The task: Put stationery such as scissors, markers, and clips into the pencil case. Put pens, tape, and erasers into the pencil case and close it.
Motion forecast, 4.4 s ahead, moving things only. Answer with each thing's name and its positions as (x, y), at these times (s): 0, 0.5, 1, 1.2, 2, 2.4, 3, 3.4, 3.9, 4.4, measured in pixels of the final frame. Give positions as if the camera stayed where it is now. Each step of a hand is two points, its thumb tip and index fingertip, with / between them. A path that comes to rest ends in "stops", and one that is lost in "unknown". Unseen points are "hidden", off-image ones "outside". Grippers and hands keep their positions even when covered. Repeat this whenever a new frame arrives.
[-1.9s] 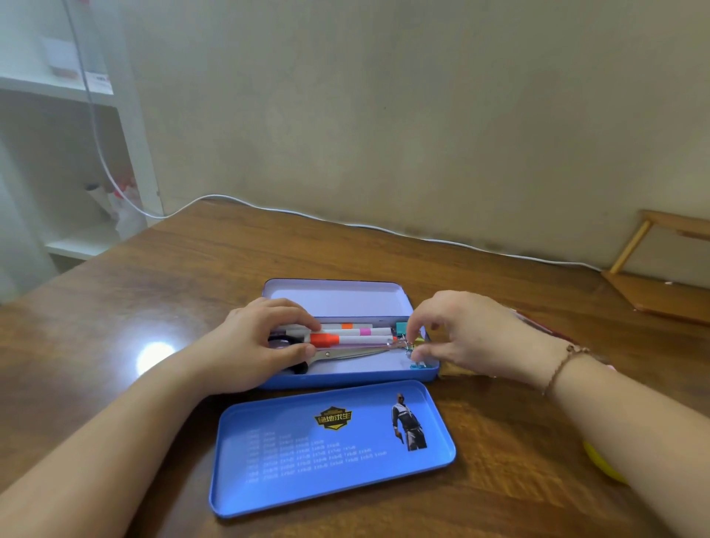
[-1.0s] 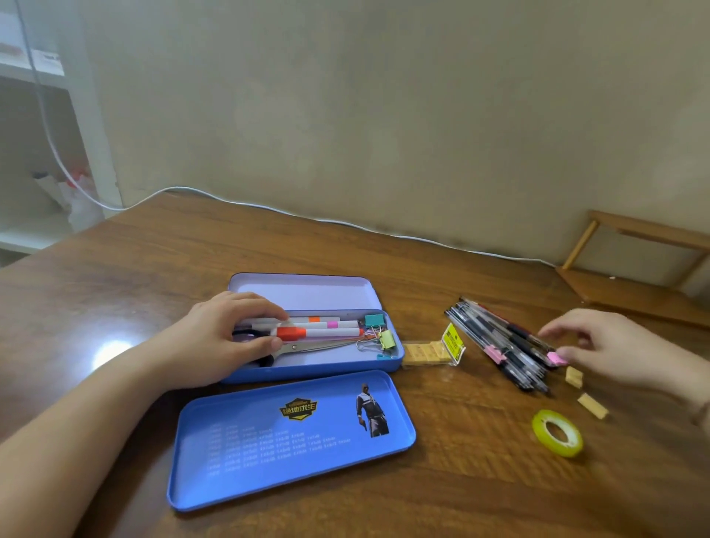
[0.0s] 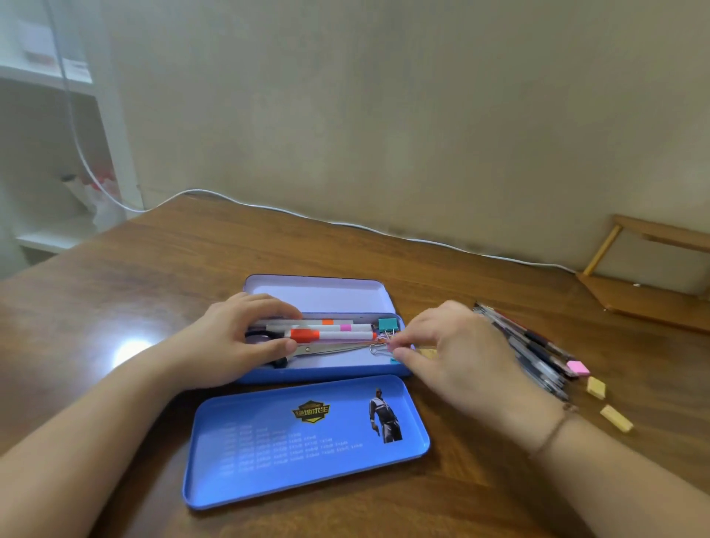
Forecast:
pink binder clip: (389, 345) (371, 359) (372, 361) (372, 361) (372, 361) hidden hidden hidden hidden hidden
clear packet with yellow label: (426, 353) (426, 353) (426, 353) (440, 358) (360, 343) (320, 352) (340, 359) stops
blue pencil case tray: (307, 440) (307, 440) (307, 440) (307, 440) (307, 440) (307, 440) (307, 440) (307, 440) (347, 435) (521, 485)
left hand: (293, 342)/(303, 318) (293, 344)/(304, 316) (295, 357)/(310, 320) (295, 353)/(309, 317) (272, 294)/(307, 307) (274, 295)/(307, 310) (293, 372)/(307, 311) (301, 382)/(320, 311) (328, 532)/(343, 460) outside/(548, 510)
right hand: (392, 343)/(386, 337) (380, 362)/(375, 354) (460, 369)/(452, 309) (468, 351)/(439, 337) (385, 339)/(364, 336) (366, 348)/(331, 354) (401, 353)/(391, 320) (587, 449)/(571, 413) (600, 456)/(584, 415) (530, 376)/(535, 369)

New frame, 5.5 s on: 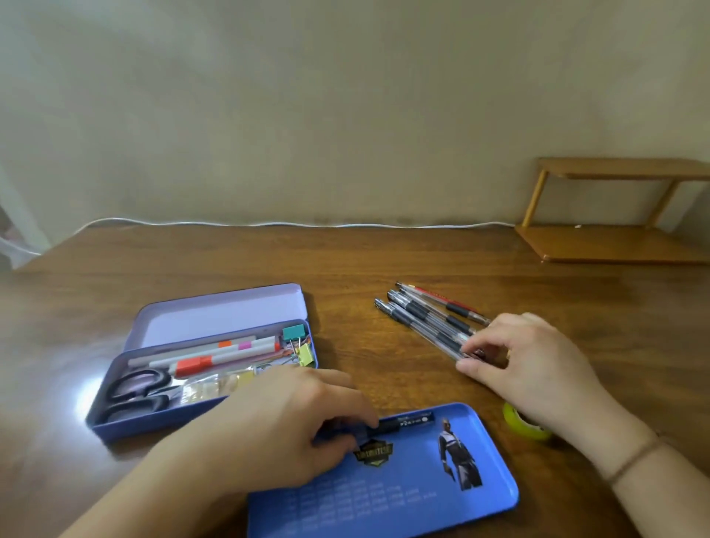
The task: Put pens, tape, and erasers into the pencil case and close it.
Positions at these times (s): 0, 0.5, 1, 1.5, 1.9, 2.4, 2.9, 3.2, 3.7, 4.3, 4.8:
black gel pen: (372, 427) (373, 431) (368, 435) (368, 434) (374, 431) (385, 418) (376, 420) stops
black gel pen: (425, 331) (422, 330) (400, 456) (383, 449) (375, 442) (385, 429) (377, 433) (387, 427) (384, 424) hidden hidden
black gel pen: hidden hidden hidden hidden (433, 323) (437, 316) (380, 447) (391, 438) (384, 437) (369, 443) (376, 438)
black gel pen: hidden hidden hidden hidden (430, 331) (430, 331) (430, 331) (430, 331) (429, 326) (366, 433) (373, 455)
left hand: (357, 443)/(382, 427) (364, 444)/(391, 434) (345, 408)/(371, 411) (357, 454)/(362, 439) (358, 453)/(370, 433) (374, 435)/(390, 419) (346, 377)/(366, 383) (371, 439)/(382, 422) (373, 427)/(383, 421) (317, 329)/(324, 326) (354, 478)/(358, 441)
right hand: (452, 360)/(457, 348) (460, 342)/(466, 352) (474, 446)/(468, 436) (415, 455)/(446, 443) (458, 349)/(465, 345) (477, 338)/(486, 340) (439, 458)/(442, 435) (418, 443)/(432, 417) (455, 346)/(471, 350) (448, 435)/(447, 421) (437, 467)/(444, 445)

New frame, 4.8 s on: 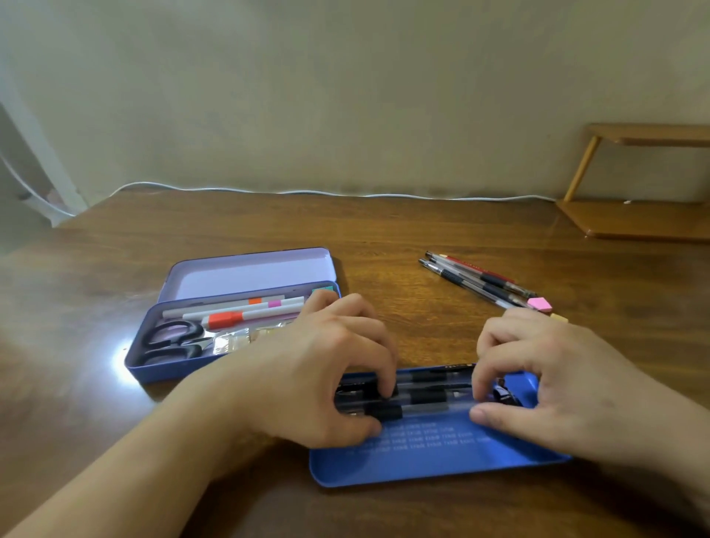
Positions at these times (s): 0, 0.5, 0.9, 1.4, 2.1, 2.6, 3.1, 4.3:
black gel pen: (470, 285) (470, 285) (470, 285) (472, 284) (476, 281) (417, 305) (441, 394) (423, 419)
left hand: (385, 433)/(389, 398) (379, 443)/(398, 390) (373, 428)/(406, 384) (393, 409)/(405, 376) (397, 344)/(397, 341) (417, 302)/(429, 317) (438, 403)/(430, 402) (419, 422)/(431, 372)
right hand: (476, 426)/(480, 408) (465, 424)/(479, 407) (465, 423)/(485, 409) (507, 309)/(506, 301) (510, 295)/(527, 306) (428, 368)/(417, 355) (478, 393)/(463, 378) (455, 440)/(471, 403)

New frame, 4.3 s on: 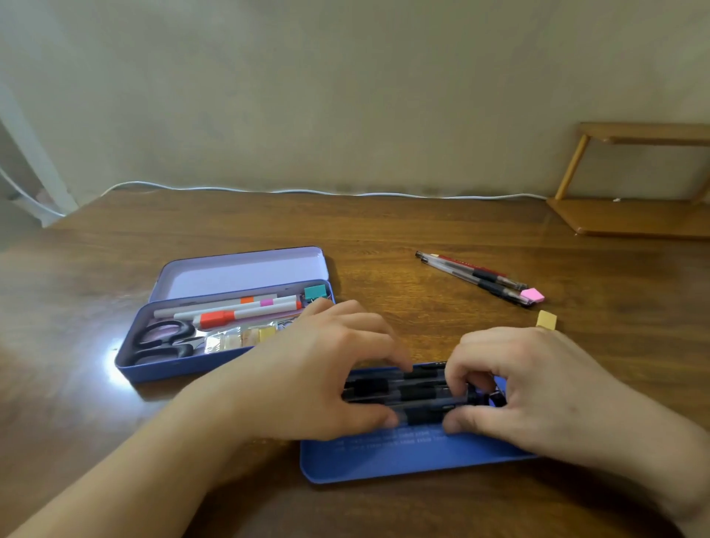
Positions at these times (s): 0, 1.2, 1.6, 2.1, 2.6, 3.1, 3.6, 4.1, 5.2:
black gel pen: (410, 414) (391, 417) (391, 417) (391, 417) (391, 417) (391, 417) (391, 417) (391, 417) hidden
black gel pen: (474, 280) (541, 411) (441, 352) (409, 423) (385, 429) (394, 431) (394, 431) (394, 431) hidden
black gel pen: (475, 272) (475, 272) (475, 272) (475, 272) (475, 272) (465, 269) (458, 263) (404, 370) (396, 440)
left hand: (409, 418)/(421, 368) (403, 303)/(433, 266) (395, 329)/(403, 316) (361, 354)/(375, 359) (371, 411)/(389, 369) (385, 366)/(387, 343) (324, 271)/(329, 255) (391, 359)/(372, 370) (385, 431)/(402, 378)
right hand: (444, 434)/(460, 398) (493, 312)/(420, 260) (446, 374)/(424, 337) (427, 426)/(410, 419) (399, 445)/(406, 430) (488, 301)/(490, 284) (511, 283)/(490, 273) (464, 358)/(457, 363) (447, 379)/(444, 364)

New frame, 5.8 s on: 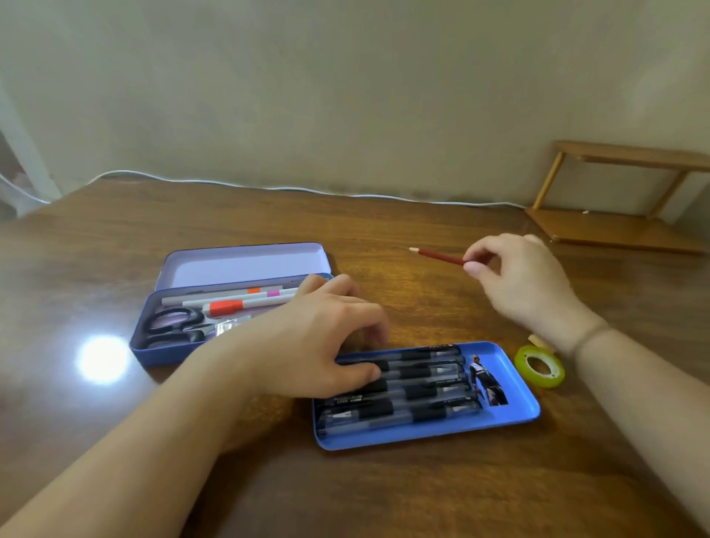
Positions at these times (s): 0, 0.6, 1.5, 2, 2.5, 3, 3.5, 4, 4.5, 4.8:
red pencil: (446, 257) (440, 428) stops
yellow-green tape roll: (539, 366) (520, 366) (491, 367) stops
yellow eraser: (540, 343) (540, 343) (543, 343) (544, 343) (542, 353) (497, 395) stops
yellow eraser: (531, 317) (531, 317) (531, 317) (531, 317) (531, 317) (531, 317) (529, 314) (514, 402) (491, 435) (497, 438)
left hand: (386, 374)/(390, 343) (401, 384)/(404, 353) (433, 447)/(456, 364) (436, 434)/(453, 362) (431, 427)/(448, 357) (427, 423)/(443, 357) (427, 425)/(443, 357) (427, 426)/(444, 355) (435, 433)/(453, 354) (430, 459)/(455, 347)
right hand: (465, 263)/(461, 264) (464, 413)/(451, 387) (482, 389)/(463, 332) (530, 356)/(537, 338) (536, 369)/(529, 339) (505, 406)/(500, 405) (518, 345)/(510, 334) (532, 350)/(526, 354) (504, 463)/(479, 410) (498, 418)/(498, 411)

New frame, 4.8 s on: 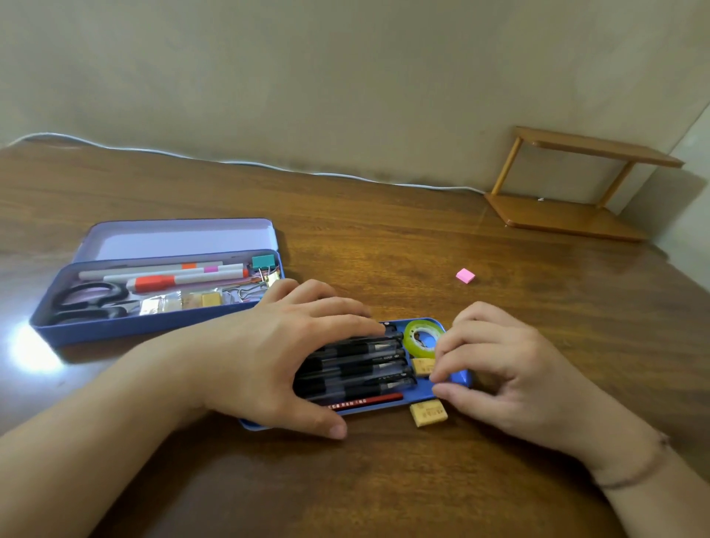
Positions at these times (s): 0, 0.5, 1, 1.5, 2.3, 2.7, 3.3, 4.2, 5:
yellow eraser: (428, 413) (447, 419) (453, 423) (458, 366) (449, 366) (455, 373) stops
pink eraser: (465, 275) (465, 275) (465, 275) (465, 275) (465, 275) (465, 275) (466, 278) (444, 356) (437, 381)
right hand: (430, 392)/(432, 386) (463, 411)/(426, 415) (462, 439)/(434, 416) (462, 381)/(442, 355) (457, 392)/(442, 387) (446, 389)/(436, 381) (457, 282)/(458, 266) (448, 363)/(440, 347) (443, 394)/(418, 378)

